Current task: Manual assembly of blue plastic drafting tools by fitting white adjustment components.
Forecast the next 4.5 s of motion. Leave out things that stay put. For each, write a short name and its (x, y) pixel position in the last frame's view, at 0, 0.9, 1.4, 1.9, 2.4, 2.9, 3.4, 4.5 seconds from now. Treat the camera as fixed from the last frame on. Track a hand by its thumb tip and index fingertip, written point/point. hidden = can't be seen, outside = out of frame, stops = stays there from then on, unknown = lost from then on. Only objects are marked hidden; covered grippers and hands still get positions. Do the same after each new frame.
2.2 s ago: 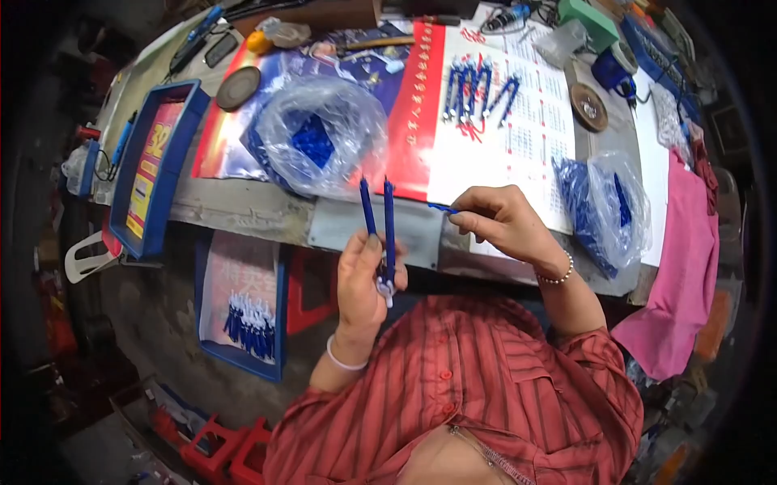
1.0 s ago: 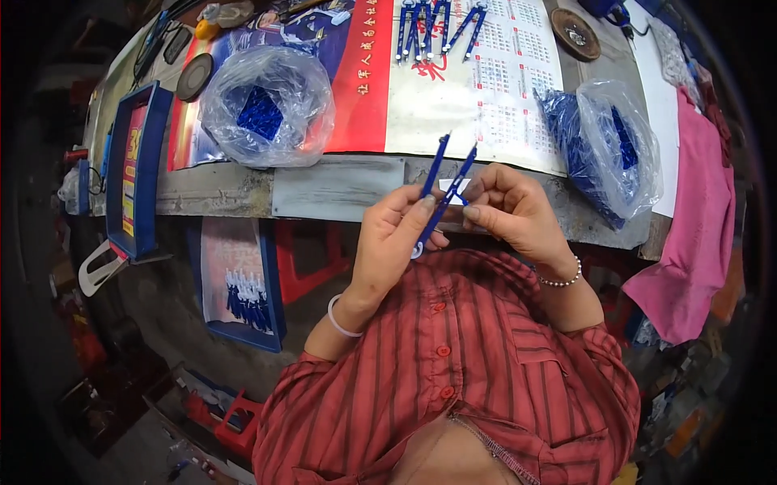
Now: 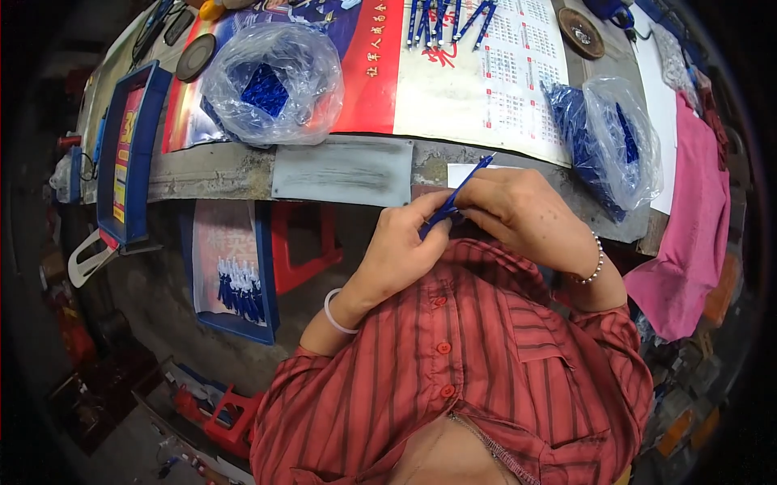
blue drafting compass with white head: (447, 206) (475, 184) (483, 191) (480, 182) (482, 194) (476, 194) (485, 189) (448, 192)
left hand: (446, 222)/(453, 197) (457, 204)/(467, 197) (465, 208)/(471, 215) (460, 201)/(465, 201) (459, 208)/(464, 213) (456, 209)/(460, 213) (464, 205)/(463, 212) (450, 203)/(448, 192)
right hand: (479, 217)/(469, 202) (466, 181)/(468, 186) (475, 169)/(474, 188) (477, 160)/(475, 182) (471, 175)/(472, 195) (463, 181)/(468, 191) (483, 152)/(482, 175) (615, 152)/(614, 140)

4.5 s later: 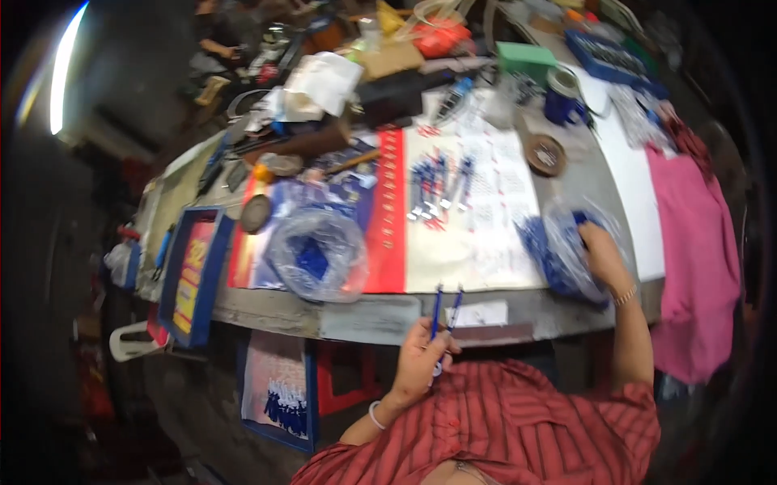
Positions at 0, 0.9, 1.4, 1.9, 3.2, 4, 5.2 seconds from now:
blue drafting compass with white head: (442, 327) (462, 328) (462, 326) (458, 323) (406, 351) (368, 357) (437, 329)
small blue plastic leg insert: hidden (534, 296) (484, 317) (468, 320) hidden hidden hidden
left hand: (444, 335)/(442, 328) (460, 330)/(465, 323) (452, 328)/(466, 322) (460, 332)/(468, 324) (400, 346)/(430, 348) (359, 352)/(373, 354) (436, 342)/(438, 326)
right hand: (588, 248)/(584, 239) (543, 275)/(539, 276) (491, 304)/(485, 303) (471, 316)/(469, 309) (409, 321)/(406, 325) (320, 257)/(318, 253) (453, 313)/(451, 314)

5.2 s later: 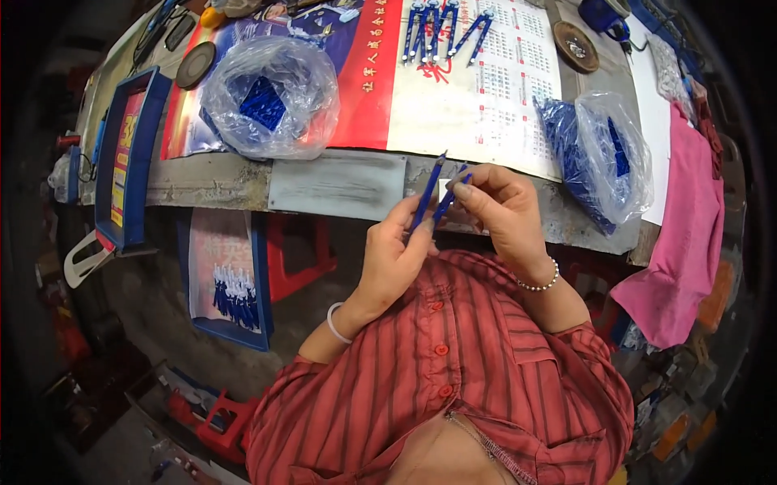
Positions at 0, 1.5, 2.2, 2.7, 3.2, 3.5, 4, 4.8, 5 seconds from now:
blue drafting compass with white head: (432, 204) (440, 207) (438, 216) (427, 214) (438, 225) (439, 228) (429, 212) (436, 198) (438, 222)
left hand: (427, 222)/(431, 199) (423, 218)/(435, 216) (424, 222)/(432, 232) (416, 220)/(424, 238) (423, 223)/(430, 242) (419, 219)/(434, 234) (441, 220)/(439, 183) (433, 218)/(429, 183) (433, 230)/(439, 206)
right hand: (462, 186)/(457, 187) (425, 202)/(427, 210) (428, 189)/(434, 203) (432, 221)/(435, 218) (449, 206)/(454, 217) (459, 186)/(457, 196) (446, 194)/(455, 185) (430, 205)/(442, 204) (463, 211)/(463, 191)

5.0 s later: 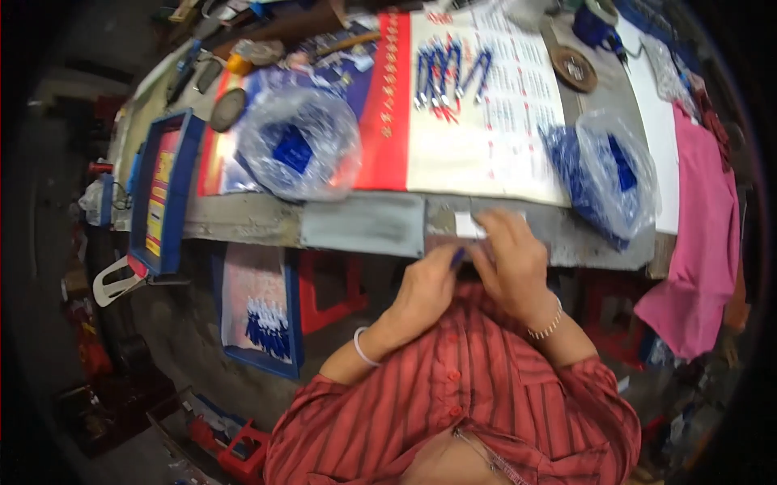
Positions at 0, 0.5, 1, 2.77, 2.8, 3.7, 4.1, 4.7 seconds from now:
blue drafting compass with white head: (458, 257) (505, 177) (500, 187) (479, 236) (479, 237) (486, 238) (487, 235) (492, 226)
left hand: (455, 265)/(460, 242) (467, 225)/(464, 190) (490, 219)/(487, 223) (490, 216)/(484, 222) (492, 214)/(486, 221) (497, 207)/(489, 232) (490, 198)/(482, 235) (497, 202)/(494, 212)
right hand: (479, 246)/(478, 228) (523, 222)/(530, 216) (503, 170)/(499, 165) (485, 263)/(483, 261) (485, 263)/(483, 261) (493, 261)/(488, 259) (493, 264)/(489, 260) (494, 257)/(492, 252)

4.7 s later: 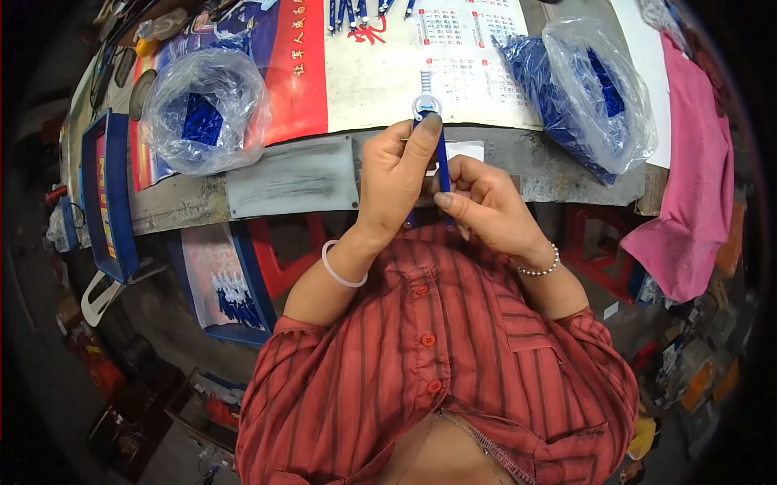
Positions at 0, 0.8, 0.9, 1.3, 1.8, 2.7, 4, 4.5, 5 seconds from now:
blue drafting compass with white head: (432, 160) (452, 123) (447, 118) (430, 108) stops
left hand: (433, 129)/(434, 141) (440, 162)/(441, 153) (439, 158)/(437, 150) (425, 152)/(418, 141) stops
right hand: (439, 199)/(437, 191) (451, 94)/(449, 115) (442, 83)/(443, 108) (417, 83)/(426, 93) (419, 91)/(425, 96) (418, 92)/(422, 94) stops

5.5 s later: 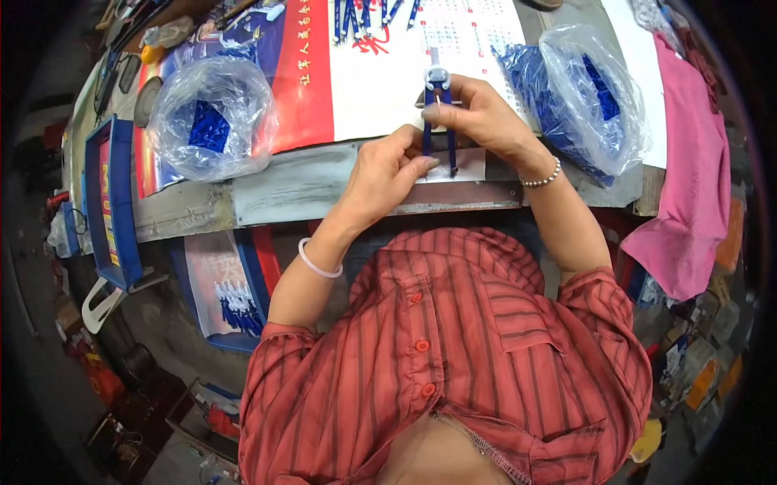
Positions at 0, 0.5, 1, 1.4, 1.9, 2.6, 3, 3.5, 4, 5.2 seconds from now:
blue drafting compass with white head: (438, 119) (430, 152) (388, 212) (403, 226) (353, 228) (271, 252) (210, 305) (229, 289) hidden hidden
blue drafting compass with white head: (404, 8) (404, 8) (404, 8) (404, 8) (404, 8) (404, 8) (404, 8) (404, 8) (404, 8) (444, 47)
left hand: (428, 164)/(421, 151) (414, 235)/(422, 177) (397, 227)/(393, 218) (415, 237)/(413, 231) (340, 238)/(362, 239) (283, 271)/(283, 269) (211, 307)/(218, 308) (224, 300)/(223, 300) (214, 320)/(214, 321) (435, 57)/(434, 43)
right hand: (426, 115)/(421, 105) (412, 216)/(394, 197) (403, 205)/(406, 207) (412, 200)/(409, 213) (325, 199)/(336, 219) (274, 250)/(282, 252) (270, 285)/(267, 271) (328, 257)/(329, 250) (330, 269)/(328, 258) (492, 168)/(485, 157)

